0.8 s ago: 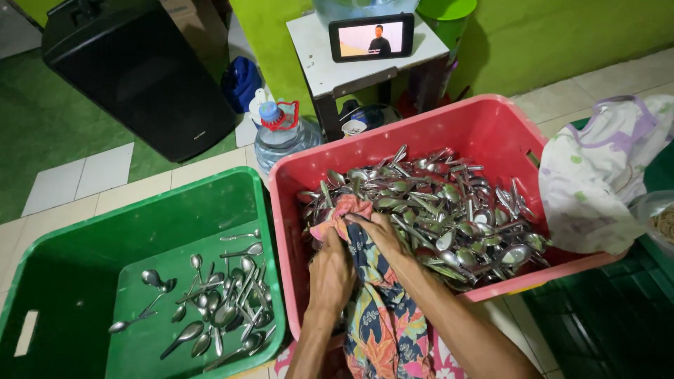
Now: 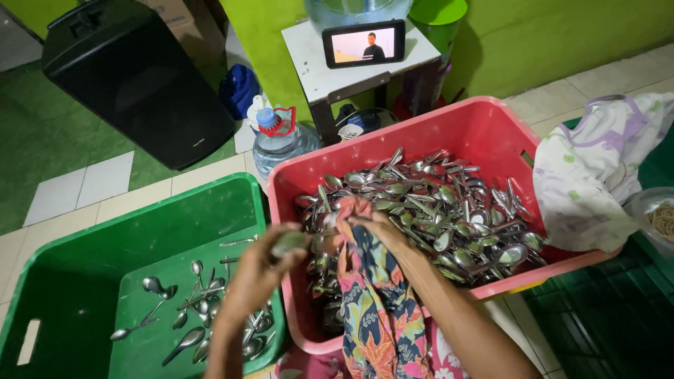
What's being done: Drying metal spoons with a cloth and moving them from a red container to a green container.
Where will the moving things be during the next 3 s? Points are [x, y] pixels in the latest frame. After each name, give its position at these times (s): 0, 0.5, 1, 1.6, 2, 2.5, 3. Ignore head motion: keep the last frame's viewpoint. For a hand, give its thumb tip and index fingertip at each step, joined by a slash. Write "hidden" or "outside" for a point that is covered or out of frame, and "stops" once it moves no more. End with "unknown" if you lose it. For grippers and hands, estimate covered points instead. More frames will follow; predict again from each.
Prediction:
metal spoon: [298, 243] [315, 179] [333, 178] [264, 201] [325, 242] [328, 251] [326, 243]
left hand: [299, 255]/[300, 231] [332, 223]/[327, 209] [359, 254]/[361, 246] [290, 213]/[306, 210] [339, 246]/[349, 255] [343, 264]/[354, 272] [338, 263]/[344, 273]
right hand: [353, 218]/[349, 221] [347, 222]/[341, 216] [363, 213]/[365, 224] [356, 217]/[354, 228] [354, 207]/[349, 217] stops

